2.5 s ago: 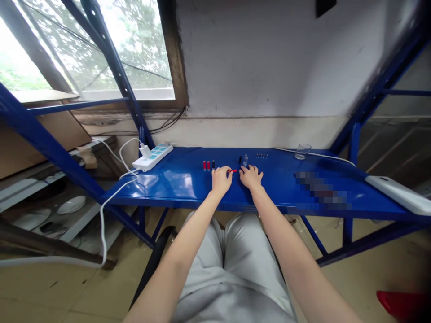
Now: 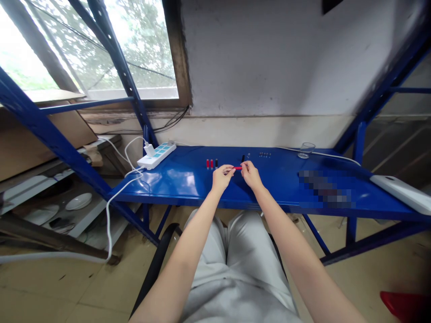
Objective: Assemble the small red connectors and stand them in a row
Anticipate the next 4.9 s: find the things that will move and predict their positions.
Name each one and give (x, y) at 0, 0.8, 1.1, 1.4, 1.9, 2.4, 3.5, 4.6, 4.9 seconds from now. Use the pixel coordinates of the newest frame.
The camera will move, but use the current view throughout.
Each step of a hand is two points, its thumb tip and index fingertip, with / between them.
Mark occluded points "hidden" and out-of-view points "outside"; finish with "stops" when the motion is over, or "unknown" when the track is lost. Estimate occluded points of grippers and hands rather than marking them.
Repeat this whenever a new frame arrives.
red connector sleeve: (237, 168) (237, 160) (224, 164) (222, 164) (221, 163) (221, 163) hidden (221, 162) (221, 162)
clear plastic insert: (241, 167) (228, 168) (224, 168) (222, 168) (221, 168) (221, 167) hidden (221, 168) (221, 168)
left hand: (235, 169)/(234, 168) (233, 158)/(234, 158) (223, 160)/(224, 161) (221, 160)/(222, 161) (219, 158)/(220, 160) (220, 159)/(221, 160) (241, 156)/(243, 154) (242, 160)/(242, 160) (241, 166)/(241, 165)
right hand: (243, 164)/(241, 166) (246, 168)/(242, 162) (245, 169)/(241, 164) (245, 169)/(241, 164) (245, 169)/(241, 164) (245, 169)/(240, 164) (265, 164)/(262, 161) (264, 164)/(260, 161) (255, 167)/(251, 163)

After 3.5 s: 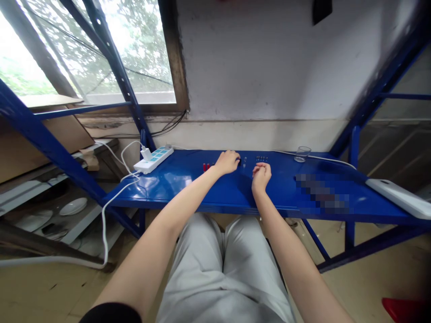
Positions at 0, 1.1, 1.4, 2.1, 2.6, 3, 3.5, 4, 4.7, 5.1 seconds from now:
black connector sleeve: (240, 161) (241, 166) (238, 168) (223, 171) (227, 171) (228, 170) (229, 171) (230, 171) (232, 172) (226, 174)
clear plastic insert: (245, 161) (245, 161) (245, 161) (245, 161) (248, 166) (237, 168) (237, 168) (238, 168) (235, 171) (228, 169)
left hand: (237, 161)/(239, 159) (238, 164)/(239, 164) (237, 170)/(237, 169) (225, 172)/(224, 172) (226, 173)/(225, 171) (226, 173)/(225, 171) (227, 172)/(226, 171) (228, 171)/(227, 171) (231, 173)/(230, 172) (227, 170)/(227, 169)
right hand: (261, 168)/(258, 165) (260, 168)/(256, 165) (251, 171)/(247, 168) (238, 169)/(241, 164) (250, 163)/(251, 164) (244, 161)/(246, 167) (244, 161)/(246, 168) (243, 161)/(245, 168) (236, 166)/(240, 171) (227, 178)/(230, 178)

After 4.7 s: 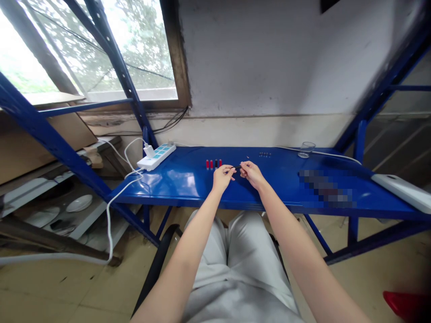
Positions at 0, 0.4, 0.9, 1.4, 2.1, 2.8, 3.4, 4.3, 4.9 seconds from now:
black connector sleeve: (236, 168) (230, 170) (229, 164) (226, 163) (227, 163) (227, 163) (227, 163) (227, 163) (232, 167)
clear plastic insert: (239, 167) (231, 165) hidden hidden (226, 169) (226, 169) (226, 169) hidden hidden
left hand: (235, 169)/(233, 168) (231, 166)/(230, 165) (213, 163)/(217, 165) (213, 165)/(216, 167) (221, 166)/(224, 169) (229, 171)/(231, 175) (225, 168)/(227, 172) (217, 164)/(221, 167) (226, 165)/(225, 165)
right hand: (240, 162)/(243, 166) (230, 174)/(233, 174) (228, 169)/(229, 169) (226, 169)/(226, 168) (235, 172)/(234, 172) (235, 173)/(233, 174) (234, 173)/(232, 172) (226, 168)/(227, 168) (234, 168)/(230, 164)

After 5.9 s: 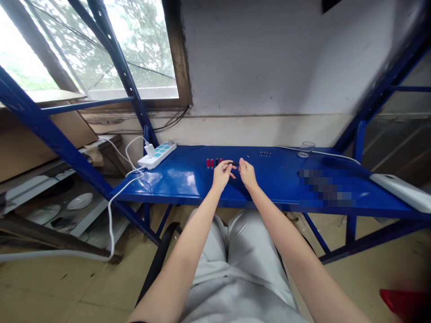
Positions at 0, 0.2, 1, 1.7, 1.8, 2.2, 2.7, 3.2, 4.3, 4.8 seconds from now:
left hand: (233, 164)/(233, 162) (232, 164)/(233, 163) (229, 162)/(229, 174) (230, 162)/(228, 172) (229, 162)/(228, 172) (226, 161)/(226, 174) (228, 161)/(226, 171) (231, 162)/(230, 166) (228, 164)/(231, 164) unknown
right hand: (242, 159)/(241, 170) (242, 159)/(241, 170) (240, 160)/(240, 171) (239, 160)/(240, 171) (239, 160)/(240, 172) (238, 161)/(239, 172) (248, 157)/(248, 169) (234, 162)/(234, 170) (230, 168)/(231, 170) (229, 169)/(231, 170)

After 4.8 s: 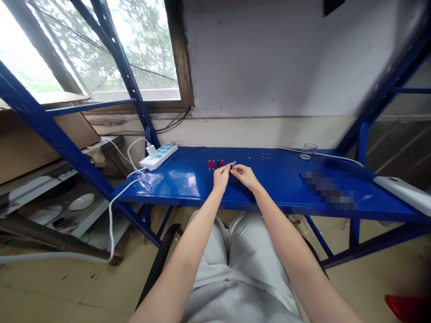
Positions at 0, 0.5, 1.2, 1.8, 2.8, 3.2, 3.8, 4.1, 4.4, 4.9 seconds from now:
red connector sleeve: (222, 163) (222, 163) (222, 163) (222, 163) (222, 163) (222, 163) (228, 166) (230, 167) (232, 167) (236, 167)
black connector sleeve: (232, 167) (249, 156) stops
clear plastic insert: (234, 163) (253, 153) stops
right hand: (231, 171)/(233, 171) (248, 159)/(249, 160) (248, 160)/(249, 160) (253, 163)/(251, 161) (254, 162)/(255, 158) (250, 161)/(250, 159) (247, 164)/(245, 162) stops

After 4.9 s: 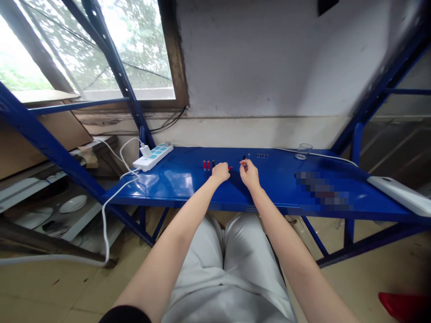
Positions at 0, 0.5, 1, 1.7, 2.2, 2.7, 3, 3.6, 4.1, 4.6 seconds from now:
red connector sleeve: (230, 168) (222, 167) (228, 167) (228, 167) (231, 170) (228, 172) (230, 170) (235, 165) (240, 165) (249, 161)
clear plastic insert: hidden hidden hidden (232, 167) (230, 162) (228, 164) (230, 167) (238, 167) (244, 165) (249, 164)
left hand: (229, 171)/(228, 170) (226, 163)/(225, 166) (228, 166)/(228, 167) (223, 163)/(222, 169) (230, 167)/(229, 170) (228, 166)/(228, 169) (228, 167)/(229, 168) (228, 171)/(228, 172) stops
right hand: (242, 166)/(240, 164) (233, 167)/(232, 168) (233, 166)/(236, 176) (235, 165)/(239, 176) (236, 164)/(236, 168) (229, 172)/(229, 173) (227, 173)/(227, 173) (235, 167)/(235, 167) (240, 167)/(241, 168) (247, 164)/(251, 165)

